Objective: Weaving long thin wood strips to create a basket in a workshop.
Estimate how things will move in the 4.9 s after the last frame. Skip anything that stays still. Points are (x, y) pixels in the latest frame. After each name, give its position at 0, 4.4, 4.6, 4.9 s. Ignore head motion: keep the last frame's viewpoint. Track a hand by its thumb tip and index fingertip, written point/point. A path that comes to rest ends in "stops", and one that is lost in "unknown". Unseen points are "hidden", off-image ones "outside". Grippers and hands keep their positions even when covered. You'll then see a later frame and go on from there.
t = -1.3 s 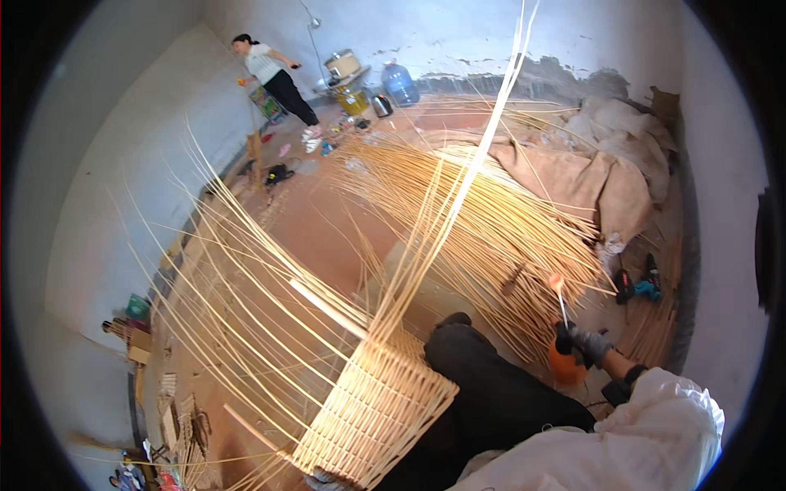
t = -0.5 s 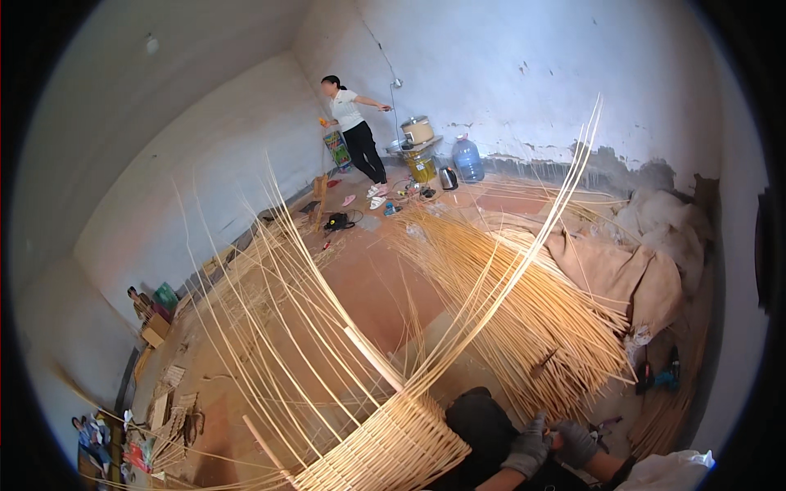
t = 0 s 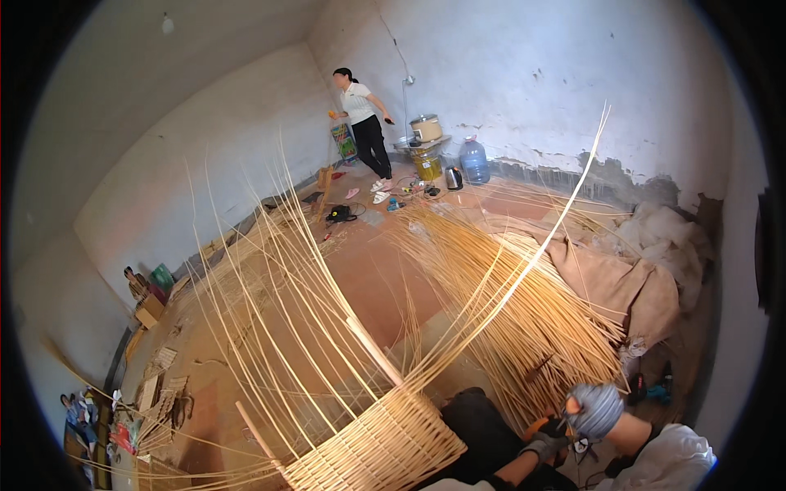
orange pump spray bottle: (545, 432) (562, 413) (546, 421) (543, 421)
left hand: (570, 436)/(562, 427) (577, 416)/(575, 407) (572, 444)/(568, 429) (498, 458)/(495, 443)
right hand: (572, 406)/(579, 404) (612, 387)/(607, 393) (567, 420)/(561, 415) (552, 394)/(546, 394)

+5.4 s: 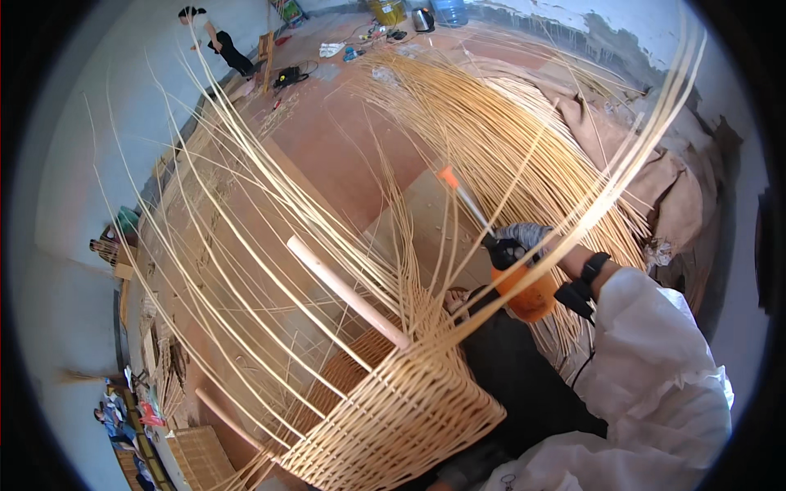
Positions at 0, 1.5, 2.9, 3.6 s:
partly woven wicker basket: (391, 411) (395, 411) (385, 418) (402, 391)
orange pump spray bottle: (522, 282) (471, 268) (659, 338) hidden
left hand: (502, 454)/(507, 453) (484, 439)/(480, 434) (402, 386)/(395, 371) (322, 437)/(304, 432)
right hand: (496, 234)/(499, 248) (478, 236)/(461, 230) (592, 348)/(590, 334) (356, 476)/(355, 468)

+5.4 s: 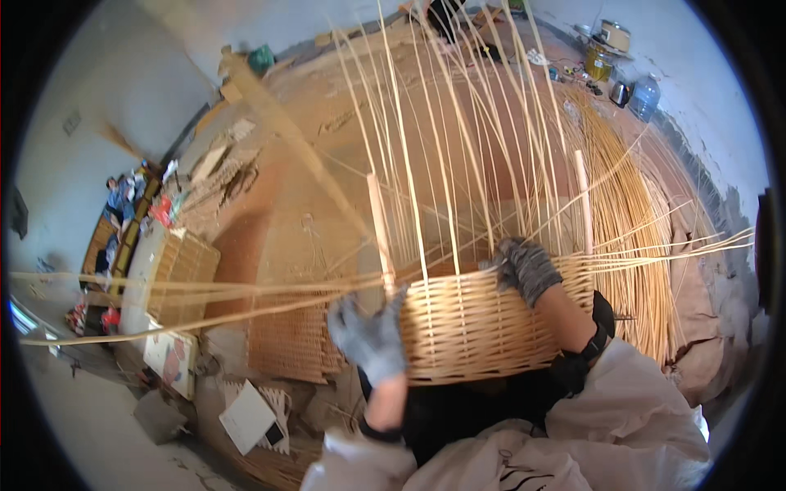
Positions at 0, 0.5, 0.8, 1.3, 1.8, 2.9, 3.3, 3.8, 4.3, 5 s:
partly woven wicker basket: (491, 319) (484, 312) (485, 318) (481, 320) (479, 319) (490, 326) (486, 319) (474, 322) (487, 320) (483, 324)
left hand: (396, 294)/(389, 293) (408, 254)/(403, 239) (487, 281)/(465, 244) (509, 293)/(470, 285) (563, 283)/(534, 254) (418, 300)/(406, 291) (404, 305)/(385, 298) (472, 296)/(440, 266) (523, 302)/(499, 258) (584, 292)/(554, 263)
right hand: (505, 239)/(501, 242) (488, 249)/(481, 252) (504, 234)/(498, 234) (567, 236)/(561, 232) (585, 230)/(583, 205) (510, 293)/(495, 286) (413, 279)/(408, 271) (446, 228)/(446, 223) (522, 233)/(521, 218) (632, 236)/(628, 227)

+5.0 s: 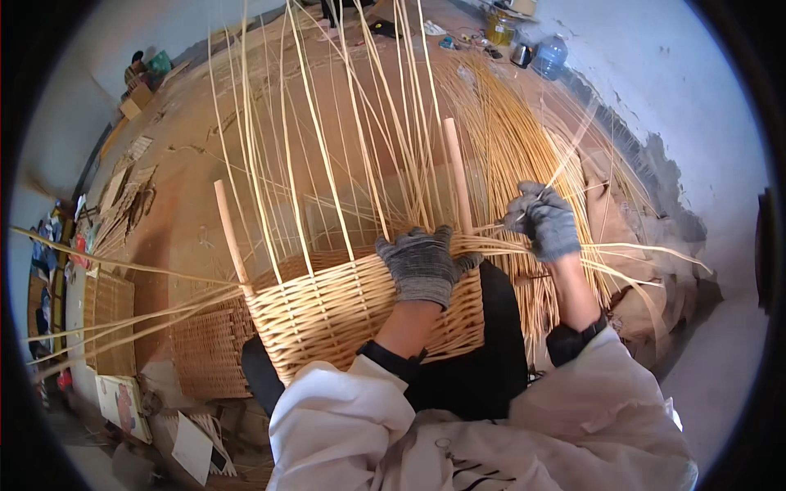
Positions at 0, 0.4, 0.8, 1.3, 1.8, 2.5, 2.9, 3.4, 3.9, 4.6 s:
partly woven wicker basket: (368, 313) (369, 295) (375, 295) (380, 294) (403, 284) (406, 289) (373, 293) (366, 302) (373, 290) (388, 289)
left hand: (478, 264)/(439, 236) (427, 226)/(415, 202) (435, 222)/(426, 225) (431, 239)/(417, 227) (433, 209)/(429, 196) (469, 190)/(456, 183) (516, 224)/(509, 214) (448, 223)/(450, 223) (423, 174)/(433, 181) (379, 216)/(374, 193)
right hand: (526, 195)/(522, 185) (561, 170)/(554, 179) (528, 182)/(528, 198) (495, 233)/(499, 232) (510, 212)/(512, 208) (484, 155)/(487, 120) (520, 138)/(510, 151) (447, 210)/(456, 214) (446, 229)/(455, 217) (451, 217)/(455, 205)

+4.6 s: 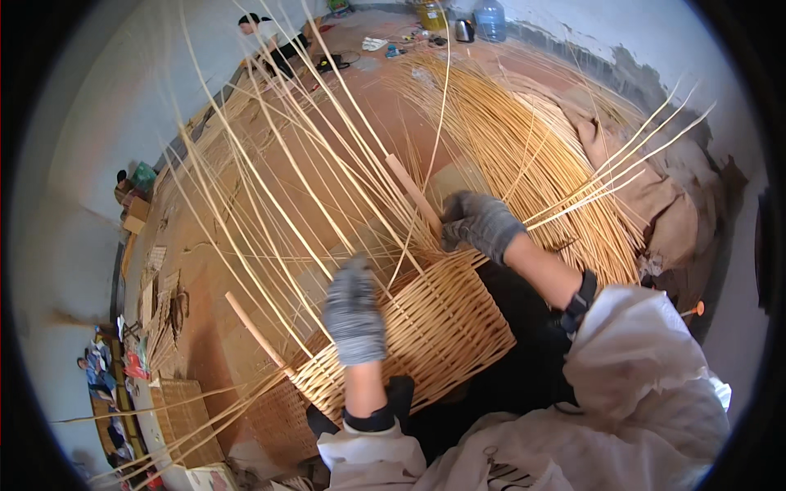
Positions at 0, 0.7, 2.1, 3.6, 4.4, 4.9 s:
partly woven wicker basket: (405, 334) (395, 350) (410, 343) (401, 347) (392, 348) (402, 354)
left hand: (372, 274)/(360, 254) (419, 316)/(397, 297) (325, 357)/(310, 353) (402, 315)/(356, 303) (450, 278)/(406, 263) (316, 373)/(307, 369)
right hand: (441, 245)/(443, 229) (471, 225)/(456, 215) (359, 306)/(356, 310) (331, 256)/(319, 244) (414, 202)/(396, 184) (332, 347)/(323, 332)

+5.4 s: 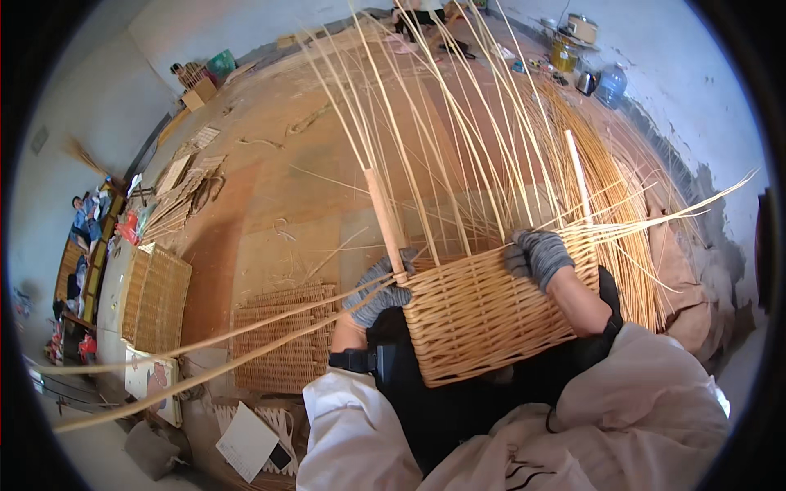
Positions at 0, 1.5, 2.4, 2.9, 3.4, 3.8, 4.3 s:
partly woven wicker basket: (501, 307) (499, 288) (489, 298) (509, 300) (503, 299) stops
left hand: (418, 292)/(414, 257) (549, 268)/(522, 226) (577, 255)/(558, 225) (416, 286)/(407, 279) (399, 282)/(392, 272) (408, 270)/(405, 266) (379, 283)/(349, 274)
right hand: (515, 229)/(510, 236) (645, 208)/(652, 191) (564, 177)/(565, 152) (454, 277)/(450, 262) (484, 240)/(478, 238) (427, 200)/(419, 185) (515, 221)/(512, 222)

